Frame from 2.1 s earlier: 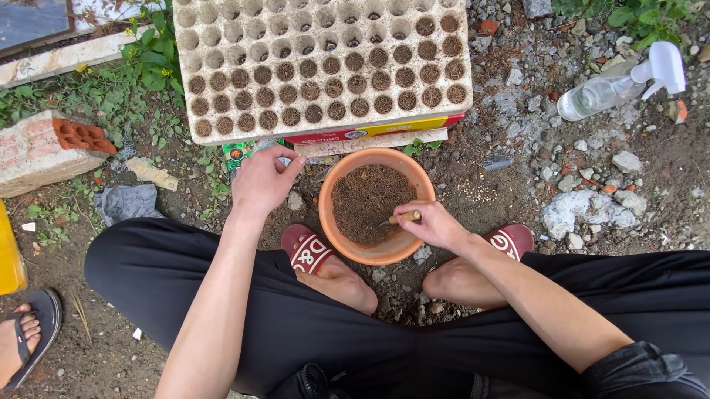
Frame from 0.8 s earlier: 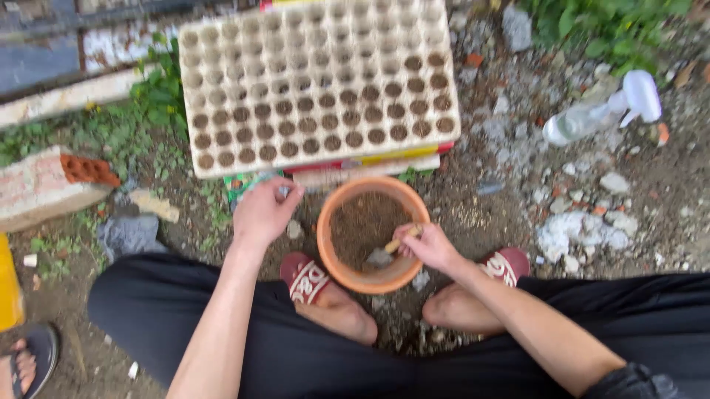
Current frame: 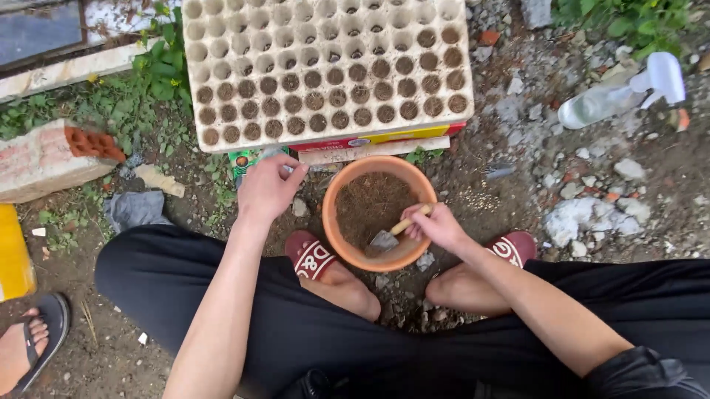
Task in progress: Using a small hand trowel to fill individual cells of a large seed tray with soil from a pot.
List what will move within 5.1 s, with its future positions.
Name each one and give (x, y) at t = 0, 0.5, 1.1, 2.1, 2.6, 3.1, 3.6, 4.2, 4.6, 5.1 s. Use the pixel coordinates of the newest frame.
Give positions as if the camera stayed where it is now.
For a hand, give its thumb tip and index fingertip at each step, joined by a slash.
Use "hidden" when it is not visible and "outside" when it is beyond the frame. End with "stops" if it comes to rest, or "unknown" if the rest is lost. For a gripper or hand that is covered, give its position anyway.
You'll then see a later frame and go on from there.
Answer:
small hand trowel with wooden handle: (398, 227) (398, 223) (481, 66) outside outside (456, 33) (454, 52) (447, 60) (444, 51) (446, 71)
left hand: (300, 172)/(299, 173) (297, 168)/(296, 168) (293, 150)/(290, 150) (433, 41)/(419, 19) (440, 52)/(419, 25) (436, 56)/(411, 26) (412, 57)/(396, 22) (311, 131)/(307, 120) (312, 135)/(308, 129) (308, 135)/(308, 129)
right hand: (413, 216)/(404, 217) (411, 208)/(404, 211) (509, 60)/(495, 56) outside outside (467, 51)/(459, 40) (461, 69)/(454, 62) (455, 80)/(447, 64) (448, 72)/(444, 56) (451, 94)/(447, 78)

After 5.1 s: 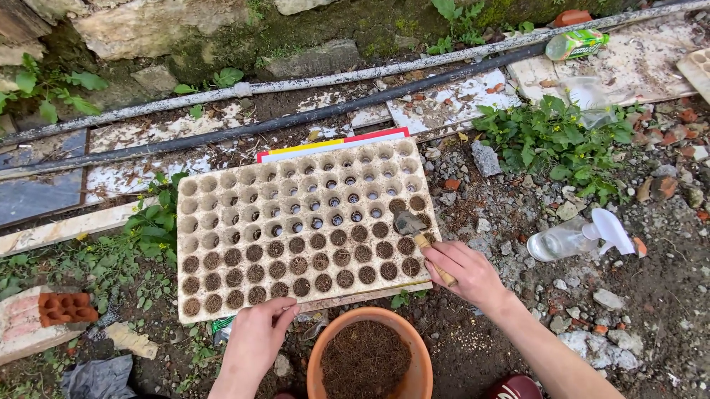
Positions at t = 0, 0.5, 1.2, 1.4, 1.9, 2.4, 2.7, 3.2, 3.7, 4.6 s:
small hand trowel with wooden handle: (422, 242) (422, 240) (493, 198) (476, 204) (462, 192) (423, 196) (422, 195) (417, 197) (418, 199) (414, 192)
left hand: (292, 313)/(291, 303) (303, 307)/(291, 337) (297, 304)/(296, 308) (293, 299)/(291, 306) (292, 301)/(290, 297) stops
right hand: (429, 261)/(424, 250) (426, 262)/(424, 248) (495, 228)/(497, 206) (486, 220)/(468, 223) (441, 209)/(439, 198) (408, 214)/(409, 206) (407, 213)/(409, 206) (403, 212)/(406, 204) (405, 213)/(407, 208) (402, 208)/(402, 204)

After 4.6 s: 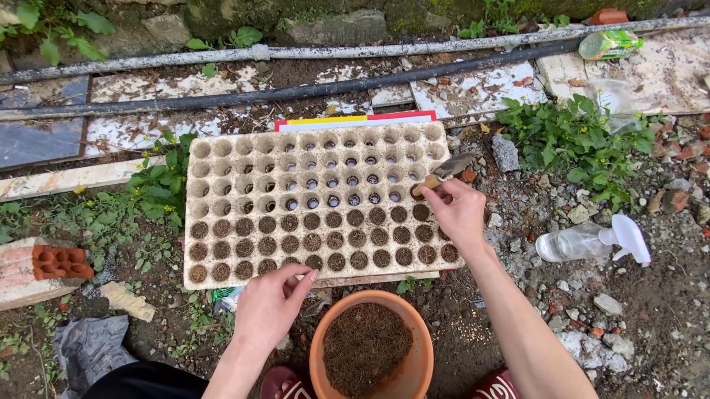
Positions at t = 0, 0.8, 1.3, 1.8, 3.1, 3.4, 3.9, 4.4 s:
right hand: (425, 192)/(426, 187) (427, 198)/(426, 192) (424, 194)/(433, 207) (429, 199)/(441, 211) (428, 188)/(430, 187) (418, 191)/(426, 199) (427, 191)/(436, 203) (416, 190)/(422, 199)

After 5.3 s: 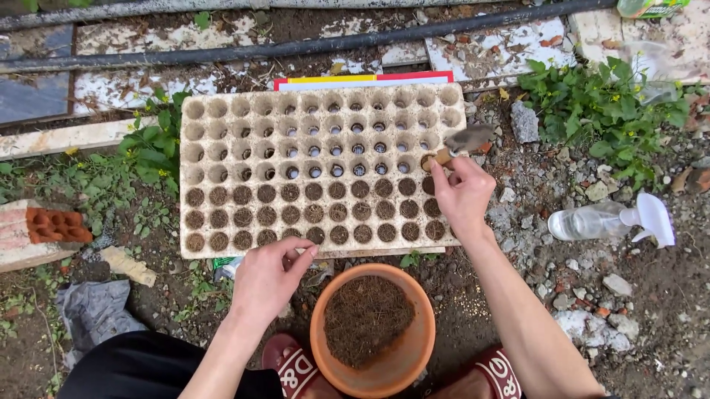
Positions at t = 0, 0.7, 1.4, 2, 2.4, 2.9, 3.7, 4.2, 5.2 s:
small hand trowel with wooden handle: (451, 150) (453, 146) (451, 139) (457, 143) (468, 141) (521, 135) (414, 356) (411, 328) (413, 316)
left hand: (310, 253)/(311, 251) (310, 251)/(311, 244) (311, 252)/(311, 244) (304, 240)/(303, 271) (315, 248)/(300, 277) (310, 248)/(312, 267) (315, 328)/(309, 332) (315, 322)/(314, 342) (325, 329)/(325, 346)
right hand: (433, 161)/(445, 184) (438, 161)/(442, 169) (436, 154)/(444, 165) (444, 156)/(445, 156) (449, 157)/(450, 161) (484, 149)/(483, 148) (424, 359)/(414, 362) (406, 334)/(401, 324) (409, 315)/(410, 314)

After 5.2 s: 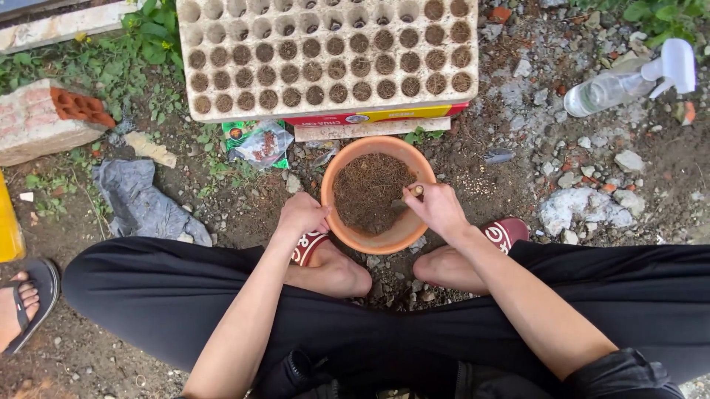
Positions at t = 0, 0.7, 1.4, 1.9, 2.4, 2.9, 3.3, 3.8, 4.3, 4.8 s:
small hand trowel with wooden handle: (409, 196) (389, 207) (391, 214) (391, 212) (392, 225) (394, 221) (420, 188) (470, 64) outside outside
left hand: (328, 211)/(328, 226) (325, 216)/(325, 228) (324, 217)/(324, 226) (317, 209)/(317, 222) (323, 208)/(317, 207) (318, 208)/(318, 205) (318, 199)/(319, 200) (321, 161)/(318, 164) (374, 30)/(389, 4) (376, 34)/(398, 7)
right hand: (405, 195)/(408, 196) (394, 199)/(389, 203) (391, 198)/(395, 222) (402, 192)/(399, 217) (394, 208)/(398, 232) (399, 200)/(402, 226) (444, 162)/(432, 192) (517, 32)/(487, 56) outside outside

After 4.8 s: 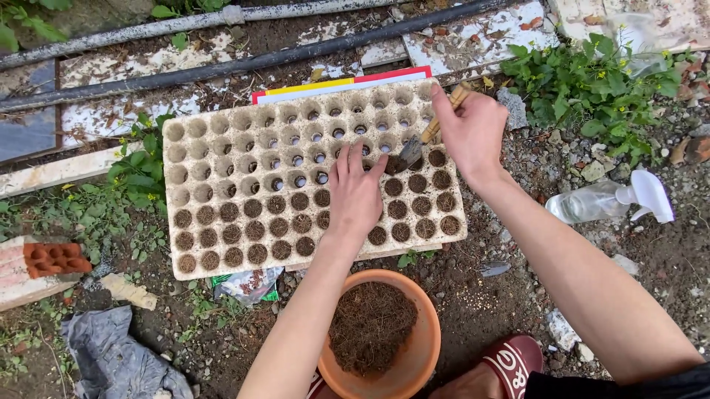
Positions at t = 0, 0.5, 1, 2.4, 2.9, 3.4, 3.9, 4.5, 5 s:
small hand trowel with wooden handle: (428, 132) (425, 140) (413, 161) (412, 207) (388, 303) (379, 305) (392, 312) (402, 154) (394, 164)
left hand: (365, 184)/(384, 159) (356, 207)/(361, 195) (339, 346)/(336, 326) (337, 342)/(333, 348) (368, 338)/(387, 335) (388, 367)/(391, 357) (383, 373)/(397, 358) (383, 354)/(385, 340) (384, 356)/(384, 340)
right hand: (440, 83)/(441, 121) (424, 119)/(431, 137) (412, 165)/(415, 160) (415, 237)/(411, 224) (393, 345)/(387, 340) (387, 362)/(370, 332) (387, 341)/(373, 328) (390, 171)/(393, 165) (383, 174)/(385, 174)

